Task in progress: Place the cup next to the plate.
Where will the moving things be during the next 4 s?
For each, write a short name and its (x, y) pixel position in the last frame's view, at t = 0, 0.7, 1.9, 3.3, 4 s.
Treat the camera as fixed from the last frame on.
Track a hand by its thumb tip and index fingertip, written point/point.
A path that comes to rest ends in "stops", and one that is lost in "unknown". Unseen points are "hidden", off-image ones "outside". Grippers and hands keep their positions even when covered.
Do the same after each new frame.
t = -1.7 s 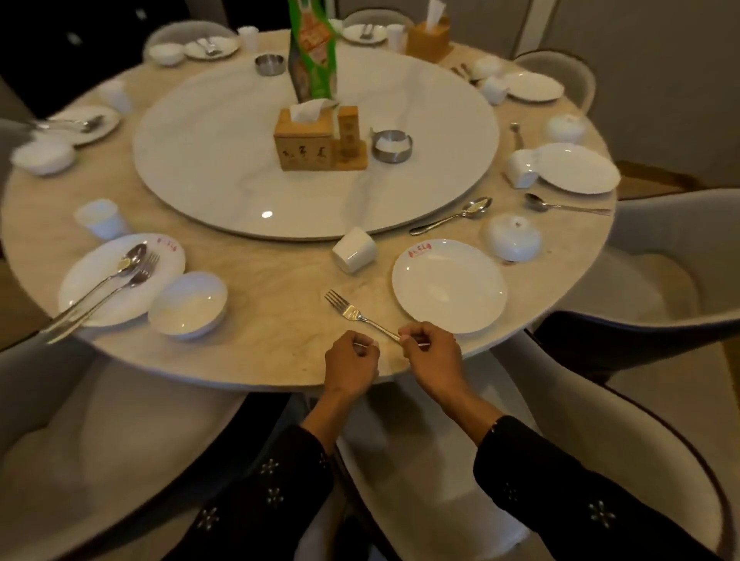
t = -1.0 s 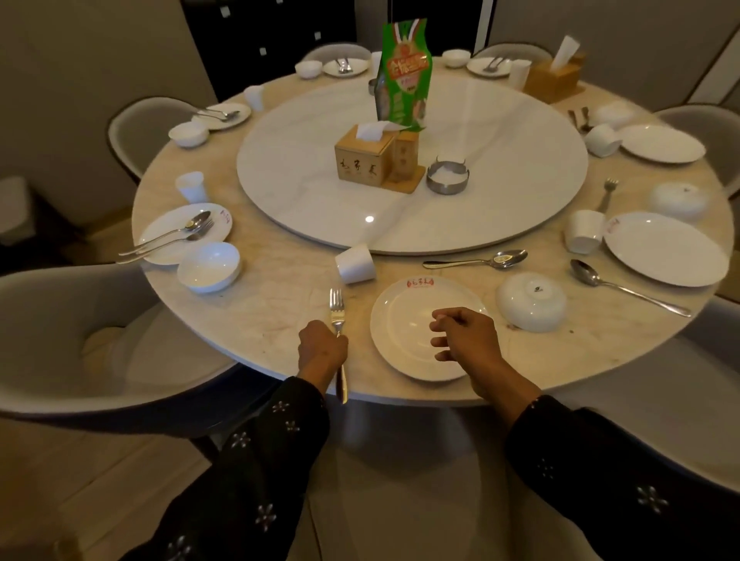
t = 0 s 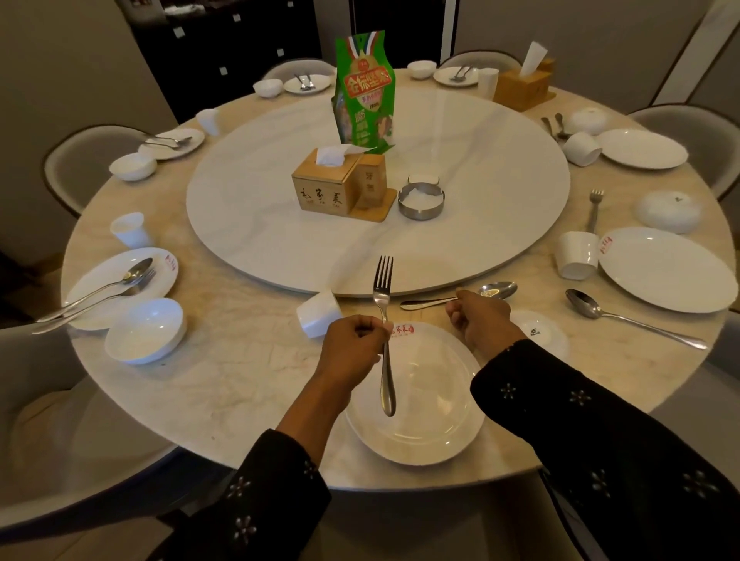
silver fork: (385, 335) (366, 342) (402, 409) stops
silver spoon: (460, 297) (463, 299) (428, 405) stops
small white cup: (319, 313) (319, 313) (319, 313) (328, 310) (338, 314)
left hand: (386, 321)/(390, 326) (367, 327)/(371, 331) (406, 405)/(407, 406) (337, 330)/(329, 287) (344, 338)/(337, 290)
right hand: (454, 293)/(458, 300) (458, 295)/(456, 299) (423, 401)/(423, 400) (402, 400)/(425, 373) (402, 393)/(424, 373)

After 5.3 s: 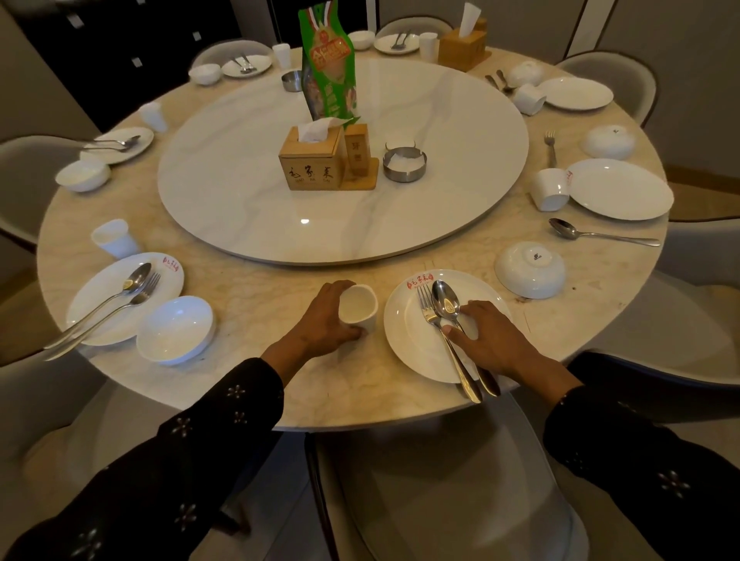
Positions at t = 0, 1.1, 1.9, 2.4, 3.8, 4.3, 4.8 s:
white bowl: (531, 270) (531, 270) (537, 270) (562, 245) (537, 283) stops
left hand: (365, 334)/(354, 286) (556, 257)/(514, 237) (520, 250)/(494, 264) (580, 224)/(561, 222) (507, 284)/(497, 284) (420, 352)/(398, 347) (412, 355)/(394, 345)
right hand: (445, 326)/(456, 309) (557, 256)/(553, 243) (560, 244)/(547, 242) (570, 208)/(551, 245) (565, 268)/(550, 261) (561, 284)/(555, 266) (560, 292)/(558, 274)

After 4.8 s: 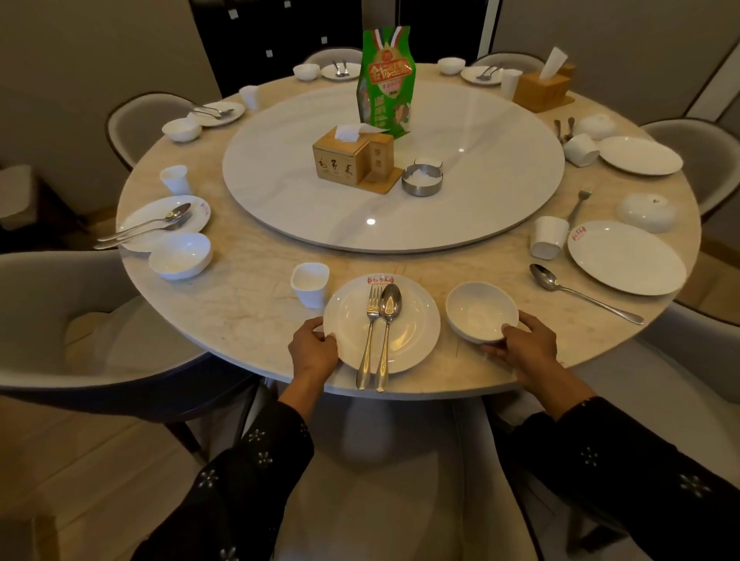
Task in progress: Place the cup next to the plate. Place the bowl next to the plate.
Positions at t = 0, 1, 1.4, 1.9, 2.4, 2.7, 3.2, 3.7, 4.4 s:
silver spoon: (583, 295) (583, 295) (583, 295) (583, 295) (583, 295) (583, 295) (583, 295) (587, 295) (574, 307)
left hand: (335, 332)/(328, 321) (336, 334)/(328, 321) (333, 334)/(325, 322) (402, 284)/(389, 269) outside/(732, 290) outside (695, 304)/(687, 302) (593, 283)/(593, 299) (590, 297)/(572, 309)
right hand: (501, 329)/(511, 315) (497, 331)/(509, 316) (496, 331)/(509, 316) (559, 292)/(560, 286) outside outside outside/(731, 294) (662, 274)/(652, 273) (687, 248)/(676, 250)

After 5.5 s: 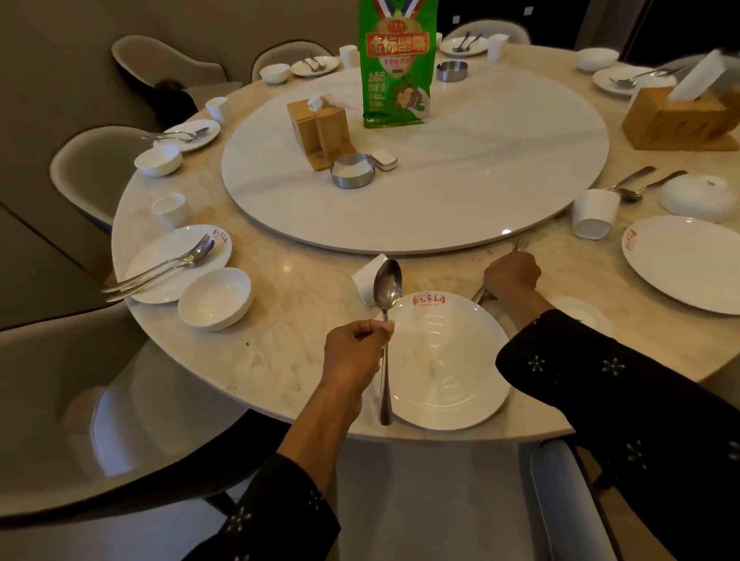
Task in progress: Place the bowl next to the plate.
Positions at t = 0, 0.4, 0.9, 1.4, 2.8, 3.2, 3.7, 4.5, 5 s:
silver spoon: (386, 339) (394, 337) (425, 386) (436, 390) (438, 371) stops
silver fork: (499, 272) (517, 237) (465, 380) (458, 389) (454, 376) stops
small white cup: (369, 280) (369, 280) (369, 280) (369, 280) (369, 280) (369, 280) (376, 281) (349, 288) (353, 295)
left hand: (388, 319)/(390, 323) (400, 321)/(400, 321) (429, 368)/(426, 364) (431, 371)/(430, 363) (381, 362)/(370, 340) (379, 361)/(367, 342) (375, 297)/(363, 269) (355, 312)/(345, 259) (354, 318)/(349, 266)
right hand: (493, 275)/(492, 271) (501, 243)/(517, 234) (459, 373)/(458, 368) (447, 379)/(448, 372) (505, 377)/(515, 346) (504, 370)/(514, 343) (462, 360)/(457, 332) (456, 357)/(455, 332) (456, 357)/(455, 328)

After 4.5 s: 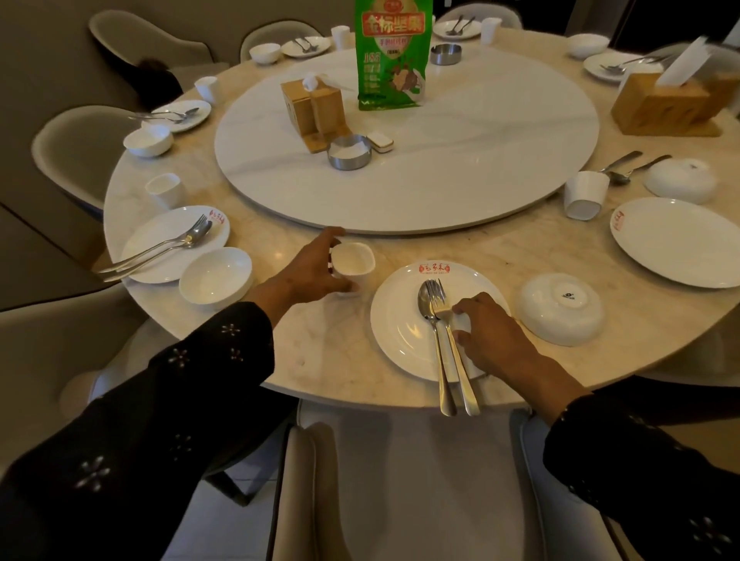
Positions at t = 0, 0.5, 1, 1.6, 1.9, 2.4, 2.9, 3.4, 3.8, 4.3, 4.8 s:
white bowl: (560, 308) (560, 308) (560, 308) (560, 308) (560, 308) (562, 308) (559, 309) (577, 313) (631, 347) (567, 341) (564, 321)
left hand: (358, 288)/(347, 237) (357, 294)/(350, 245) (372, 333)/(355, 328) (386, 344)/(377, 332) (389, 330)/(373, 330) (568, 291)/(532, 274) (559, 290)/(525, 279) (612, 304)/(586, 292) (683, 387)/(669, 354) (540, 335)/(521, 322) (547, 308)/(525, 303)
right hand: (455, 329)/(454, 307) (455, 330)/(454, 303) (480, 332)/(475, 305) (497, 339)/(501, 315) (506, 329)/(517, 314) (601, 308)/(610, 288) (608, 297)/(602, 286) (627, 297)/(599, 304) (684, 301)/(617, 324) (643, 320)/(607, 321) (609, 310)/(599, 301)

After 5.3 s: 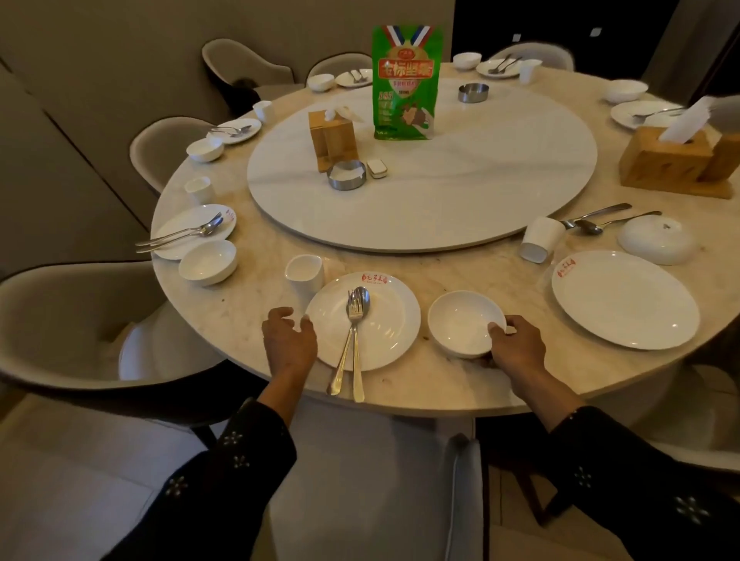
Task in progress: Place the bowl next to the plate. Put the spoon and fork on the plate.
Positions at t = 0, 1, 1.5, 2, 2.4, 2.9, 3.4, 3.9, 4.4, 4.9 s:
left hand: (306, 315)/(292, 311) (319, 332)/(310, 311) (318, 332)/(309, 311) (307, 327)/(295, 317) (368, 292)/(360, 273) (669, 355)/(634, 323) outside (695, 232)/(670, 224) (621, 264)/(601, 263) (606, 261)/(586, 260)
right hand: (490, 322)/(497, 319) (481, 341)/(498, 334) (483, 339)/(499, 334) (476, 338)/(505, 343) (493, 317)/(504, 308) outside outside outside (645, 254)/(633, 250) (627, 265)/(602, 245)

